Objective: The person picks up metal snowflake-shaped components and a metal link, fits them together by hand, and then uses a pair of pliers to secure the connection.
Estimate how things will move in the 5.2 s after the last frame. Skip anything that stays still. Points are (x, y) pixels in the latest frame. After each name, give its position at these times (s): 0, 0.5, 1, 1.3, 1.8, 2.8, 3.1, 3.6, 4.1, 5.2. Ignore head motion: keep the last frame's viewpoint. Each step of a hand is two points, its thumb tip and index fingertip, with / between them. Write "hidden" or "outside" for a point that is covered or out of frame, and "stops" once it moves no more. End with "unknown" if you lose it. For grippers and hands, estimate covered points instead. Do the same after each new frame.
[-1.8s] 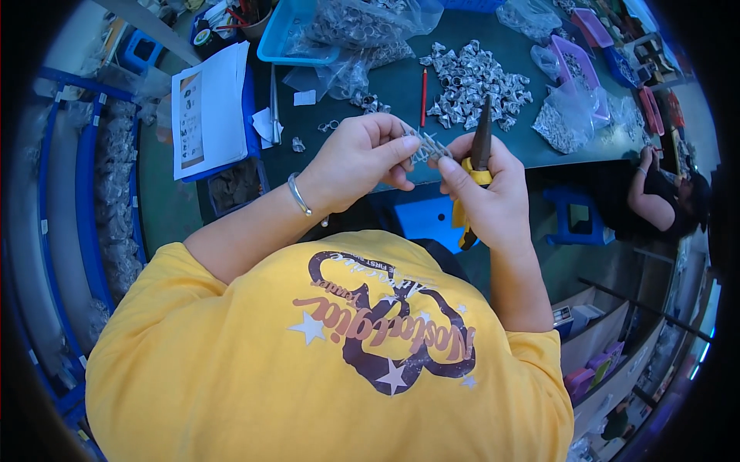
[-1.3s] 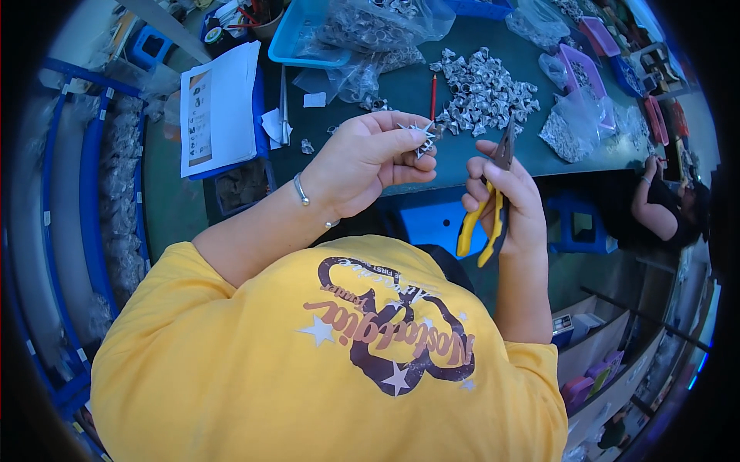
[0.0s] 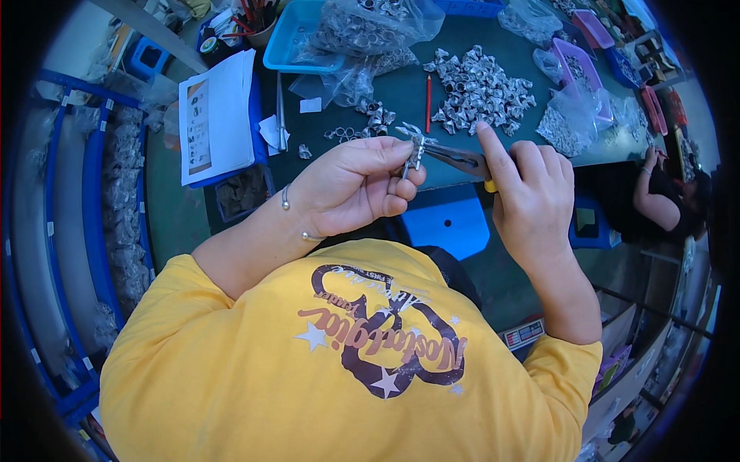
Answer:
yellow-handled pliers: (480, 169) (477, 175) (496, 194) (479, 202) (484, 180) (484, 197) (473, 189) (465, 174) (453, 195) (473, 203)
branched silver metal piece: (414, 148) (415, 153) (422, 149) (418, 141) (429, 172) (426, 193) (425, 166) (432, 157) (418, 174) (420, 141)
left hand: (398, 139)/(413, 151) (419, 159)/(428, 176) (411, 159)/(417, 151) (400, 147)/(408, 138) (406, 175)/(422, 165) (415, 190)/(428, 185) (413, 175)/(415, 154) (420, 165)/(416, 157) (413, 191)/(404, 180) (416, 140)/(414, 145)
right hand: (502, 166)/(487, 129) (498, 180)/(489, 154) (493, 213)/(484, 175) (486, 225)/(469, 176) (525, 185)/(493, 147) (519, 211)/(483, 178) (492, 210)/(475, 174) (487, 189)/(474, 153) (472, 209)/(458, 194) (475, 219)/(461, 194)

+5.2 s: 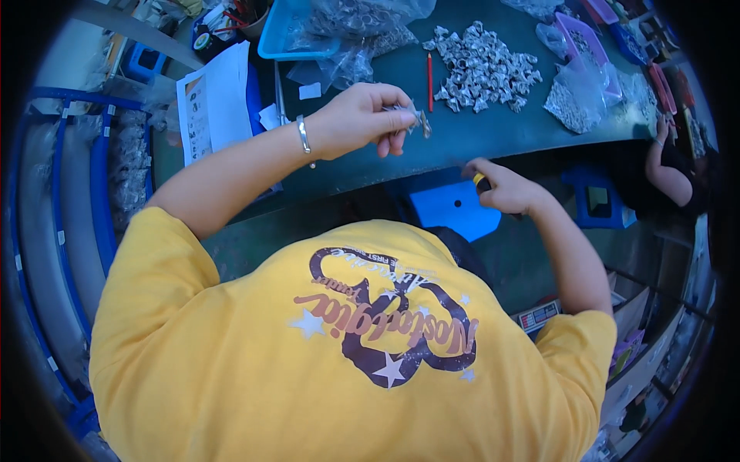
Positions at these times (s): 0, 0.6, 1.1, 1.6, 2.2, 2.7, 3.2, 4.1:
yellow-handled pliers: (480, 181) (457, 179) (451, 182) (457, 193) (469, 179) (545, 135) (467, 126) (346, 119)
branched silver metal piece: (417, 119) (428, 100) (424, 106) (434, 117) (423, 127) (363, 120) (400, 132) (241, 212)
left hand: (413, 118)/(411, 124) (408, 108)/(422, 94) (400, 113)/(416, 99) (412, 117)/(423, 105) (400, 128)/(402, 118) (356, 109)/(354, 125) (388, 113)/(398, 133) (248, 208)/(250, 200)
right hand: (482, 197)/(467, 173) (462, 215)/(445, 153) (463, 226)/(431, 158) (461, 243)/(426, 201) (485, 210)/(465, 171) (555, 156)/(555, 139) (418, 144)/(439, 107) (338, 118)/(334, 104)

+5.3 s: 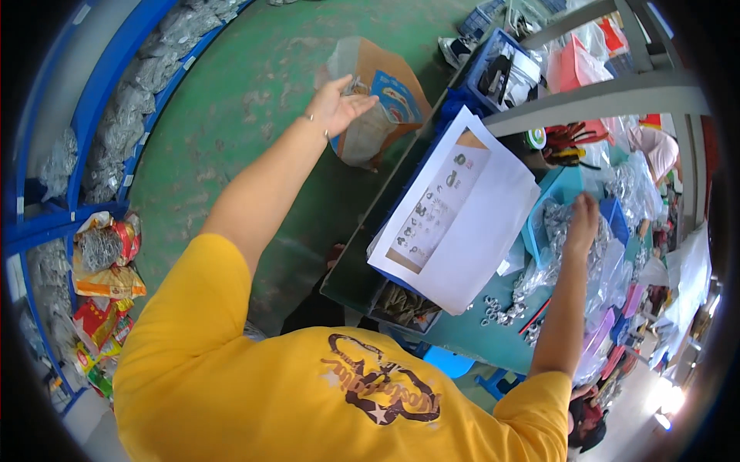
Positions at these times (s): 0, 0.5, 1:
stack of printed paper sheets: (456, 213) (462, 217) (525, 220)
left hand: (354, 75)/(362, 82) (406, 221)/(392, 216) (472, 148)/(487, 161)
right hand: (580, 198)/(581, 192) (474, 276)/(476, 270) (482, 266)/(483, 257)

